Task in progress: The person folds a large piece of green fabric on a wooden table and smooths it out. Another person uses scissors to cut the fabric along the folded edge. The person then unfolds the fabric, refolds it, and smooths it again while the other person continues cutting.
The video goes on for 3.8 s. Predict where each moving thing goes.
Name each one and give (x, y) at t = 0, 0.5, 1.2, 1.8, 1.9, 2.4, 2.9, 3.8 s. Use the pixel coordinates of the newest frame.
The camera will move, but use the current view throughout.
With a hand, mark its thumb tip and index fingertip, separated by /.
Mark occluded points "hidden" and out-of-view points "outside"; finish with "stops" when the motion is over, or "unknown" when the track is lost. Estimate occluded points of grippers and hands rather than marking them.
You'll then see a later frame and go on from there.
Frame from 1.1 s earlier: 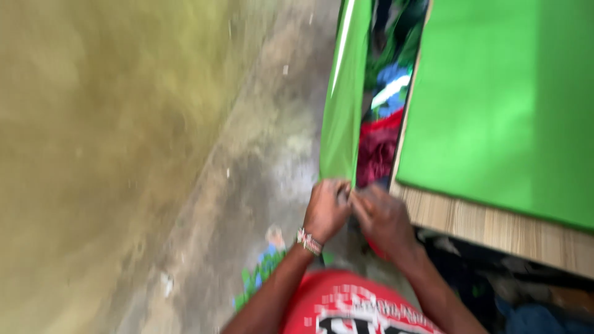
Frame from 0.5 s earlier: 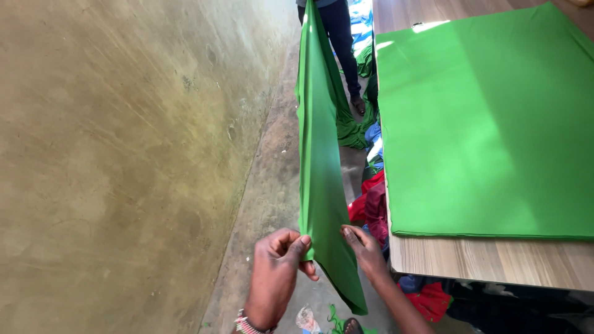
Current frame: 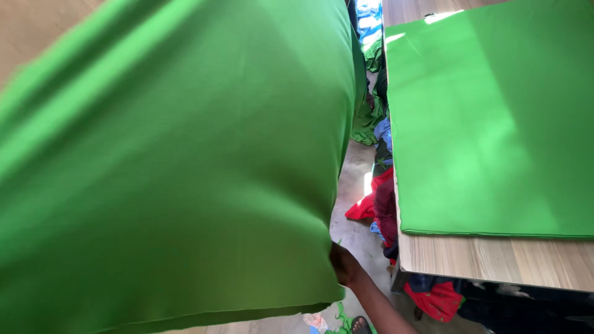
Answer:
large green fabric sheet: (213, 139) (229, 135) (436, 111) (534, 95) (539, 94) (542, 112) (549, 150) (544, 166)
right hand: (335, 245)/(325, 241) (416, 264)/(418, 283) outside outside outside outside outside outside

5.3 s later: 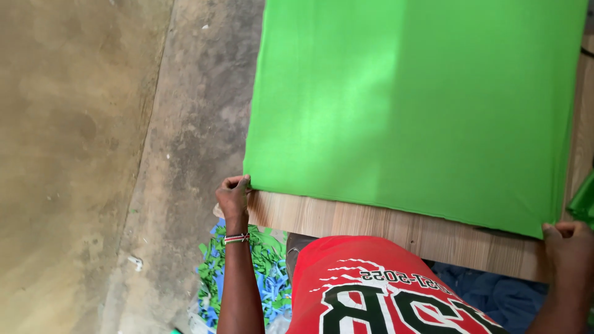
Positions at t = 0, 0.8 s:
large green fabric sheet: (413, 93) (364, 105)
right hand: (547, 225)/(557, 228) (283, 185)/(284, 157)

